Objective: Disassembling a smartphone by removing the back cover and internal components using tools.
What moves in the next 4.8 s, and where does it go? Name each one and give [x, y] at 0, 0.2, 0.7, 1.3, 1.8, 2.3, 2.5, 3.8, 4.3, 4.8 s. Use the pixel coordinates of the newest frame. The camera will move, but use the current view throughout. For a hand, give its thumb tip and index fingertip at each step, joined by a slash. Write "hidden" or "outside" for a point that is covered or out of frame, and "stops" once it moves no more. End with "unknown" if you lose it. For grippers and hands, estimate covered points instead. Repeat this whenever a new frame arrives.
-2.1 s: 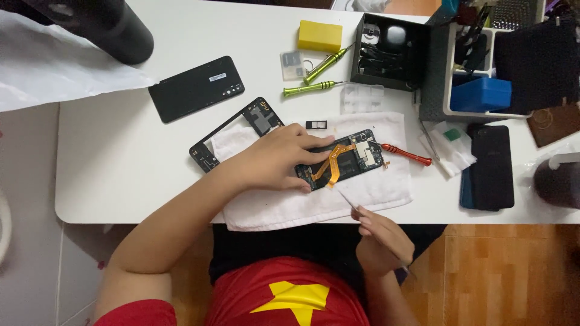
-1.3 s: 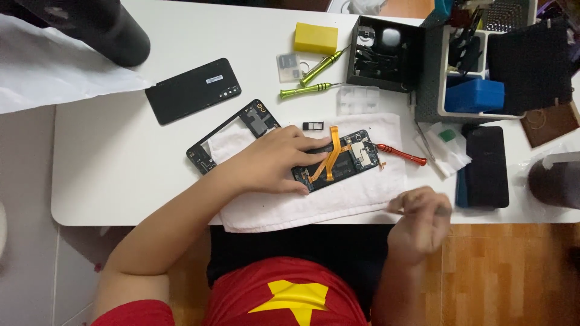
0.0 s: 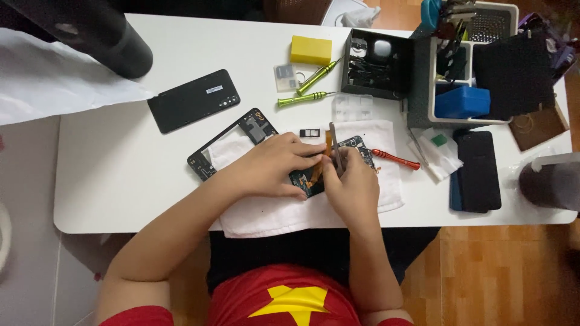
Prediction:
metal tweezers: [337, 152] [333, 152] [380, 154] [404, 145] [439, 193] [358, 205] [356, 216] [348, 223] stops
curved orange flex cable: [328, 150] [327, 151] [361, 162] [367, 161] stops
red precision screwdriver: [395, 158] [395, 158] [395, 158] [395, 141] [399, 145] stops
left hand: [307, 201]/[321, 162] [307, 202]/[320, 163] [305, 200]/[317, 160] [301, 206]/[313, 161] [301, 199]/[307, 157] [307, 205]/[310, 156] stops
right hand: [327, 160]/[334, 157] [327, 162]/[332, 163] [368, 164]/[368, 162] [390, 159]/[384, 147] [463, 190]/[411, 171] [361, 200]/[343, 191] [351, 213]/[343, 207] [344, 218]/[337, 208] [339, 220]/[332, 214] [341, 221]/[334, 218]

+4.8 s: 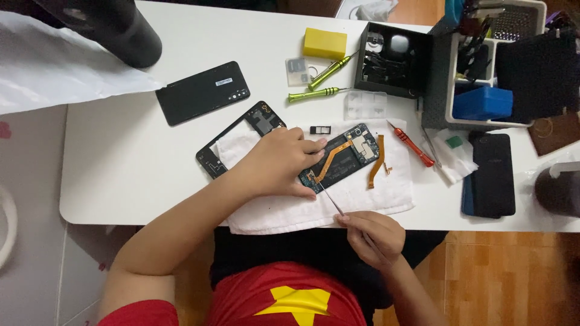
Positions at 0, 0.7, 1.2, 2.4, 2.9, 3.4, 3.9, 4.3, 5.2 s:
metal tweezers: [355, 226] [355, 227] [354, 227] [355, 224] [357, 222] [381, 201] [374, 196] [374, 195] [370, 186]
left hand: [312, 200]/[321, 154] [312, 200]/[321, 154] [312, 200]/[321, 154] [315, 199]/[320, 158] [316, 199]/[319, 159] [315, 198]/[323, 155] [316, 197]/[323, 155] [316, 197]/[322, 156] [350, 180]/[356, 131]
right hand: [348, 222]/[341, 219] [346, 222]/[340, 218] [347, 221]/[340, 218] [347, 219]/[340, 214] [351, 217]/[343, 211] [374, 190]/[371, 183] [367, 192]/[363, 184] [370, 189]/[365, 182] [371, 186]/[363, 183]

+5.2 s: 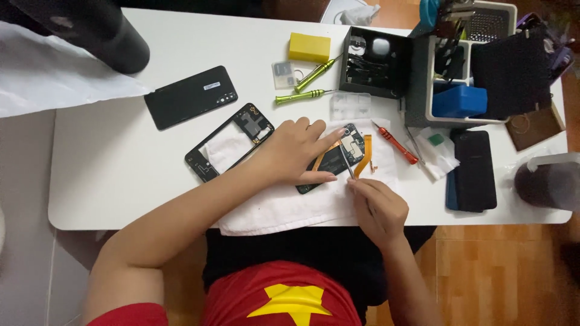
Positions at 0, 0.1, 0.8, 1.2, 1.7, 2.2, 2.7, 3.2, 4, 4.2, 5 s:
metal tweezers: [355, 184] [354, 184] [354, 186] [355, 186] [353, 185] [350, 187] [351, 192] [377, 199] [368, 202] [354, 204] [348, 202]
opened phone body with battery: [328, 159] [328, 160] [329, 161] [330, 160] [329, 160] [330, 161] [318, 164] [313, 162] [313, 166] stops
left hand: [336, 178]/[341, 131] [337, 182]/[339, 132] [337, 189]/[341, 132] [336, 188]/[342, 131] [336, 187]/[343, 132] [337, 188]/[342, 131] [322, 186]/[336, 137] [340, 175]/[337, 143] stops
right hand: [356, 183]/[348, 181] [353, 185]/[344, 181] [353, 187]/[342, 183] [357, 186]/[345, 185] [357, 186]/[345, 184] [348, 193]/[338, 185] [353, 196]/[345, 192] [362, 189]/[360, 179] [352, 192]/[350, 182] [343, 196]/[341, 189] [342, 198]/[336, 195]

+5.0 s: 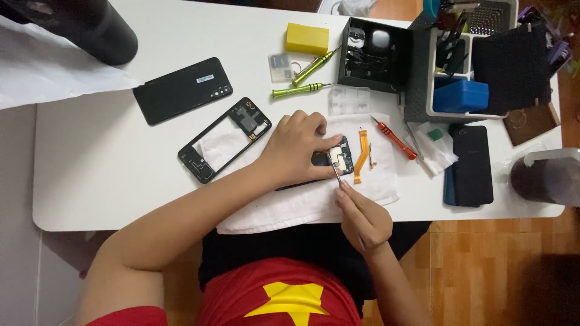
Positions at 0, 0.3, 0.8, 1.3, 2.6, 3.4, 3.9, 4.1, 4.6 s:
metal tweezers: [347, 199] [350, 201] [358, 207] [352, 201] [434, 214] [405, 199] [393, 199] stops
angled orange flex cable: hidden hidden hidden hidden [377, 163] [359, 144] stops
left hand: [339, 171]/[335, 142] [337, 172]/[336, 142] [338, 179]/[336, 140] [339, 179]/[336, 141] [328, 188]/[338, 138] [328, 181]/[331, 136] stops
right hand: [341, 194]/[335, 191] [343, 195]/[338, 192] [345, 195]/[343, 190] [342, 191]/[338, 188] [422, 201]/[421, 201] [385, 182]/[384, 181] [382, 186]/[380, 183] [387, 188]/[384, 187] [387, 191]/[382, 192]

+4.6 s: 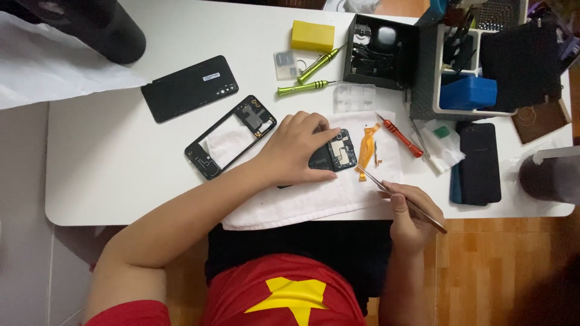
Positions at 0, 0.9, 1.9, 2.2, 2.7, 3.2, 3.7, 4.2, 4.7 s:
metal tweezers: [402, 199] [385, 204] [364, 206] [362, 204] [362, 205] [378, 202] [374, 220] [365, 216] [376, 232]
opened phone body with battery: [315, 158] [315, 158] [317, 156] [317, 157] [316, 156] [316, 156] [309, 154] [308, 150] [305, 151]
phone motherboard with silver shield: [342, 149] [342, 149] [342, 149] [345, 148] [345, 147] [361, 147] [357, 155] stops
left hand: [336, 176]/[336, 134] [337, 177]/[336, 134] [338, 169]/[337, 129] [337, 163]/[339, 131] [338, 167]/[339, 124] [338, 174]/[340, 118] [329, 169]/[334, 111] [324, 163]/[329, 119] [332, 170]/[331, 127]
right hand: [393, 189]/[389, 190] [372, 201]/[374, 204] [358, 202]/[350, 207] [359, 206]/[344, 207] [362, 201]/[345, 205] [368, 208]/[367, 208] [370, 209]/[364, 208] [359, 220]/[358, 217] [372, 222]/[378, 220]

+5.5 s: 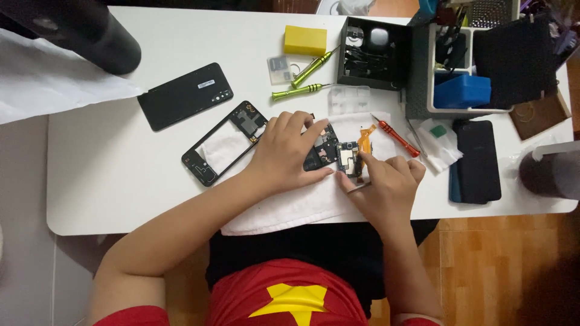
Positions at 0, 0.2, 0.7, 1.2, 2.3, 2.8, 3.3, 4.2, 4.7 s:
metal tweezers: [364, 186] [374, 182] [381, 177] [387, 182] [372, 191] [378, 204] [361, 210] [351, 208] [336, 210]
phone motherboard with silver shield: [349, 159] [359, 155] [364, 150] [365, 153] [331, 185] [304, 170] stops
left hand: [330, 168]/[325, 124] [322, 169]/[318, 113] [297, 186]/[289, 139] [296, 186]/[285, 141] [329, 183]/[331, 163] [301, 163]/[300, 152] [299, 164]/[296, 147] stops
right hand: [341, 172]/[363, 153] [350, 164]/[372, 147] [355, 159]/[376, 138] [383, 162]/[381, 152] [351, 183]/[343, 182] [387, 204]/[361, 192] [339, 200]/[339, 199] [336, 202]/[332, 205] [335, 217]/[324, 208]

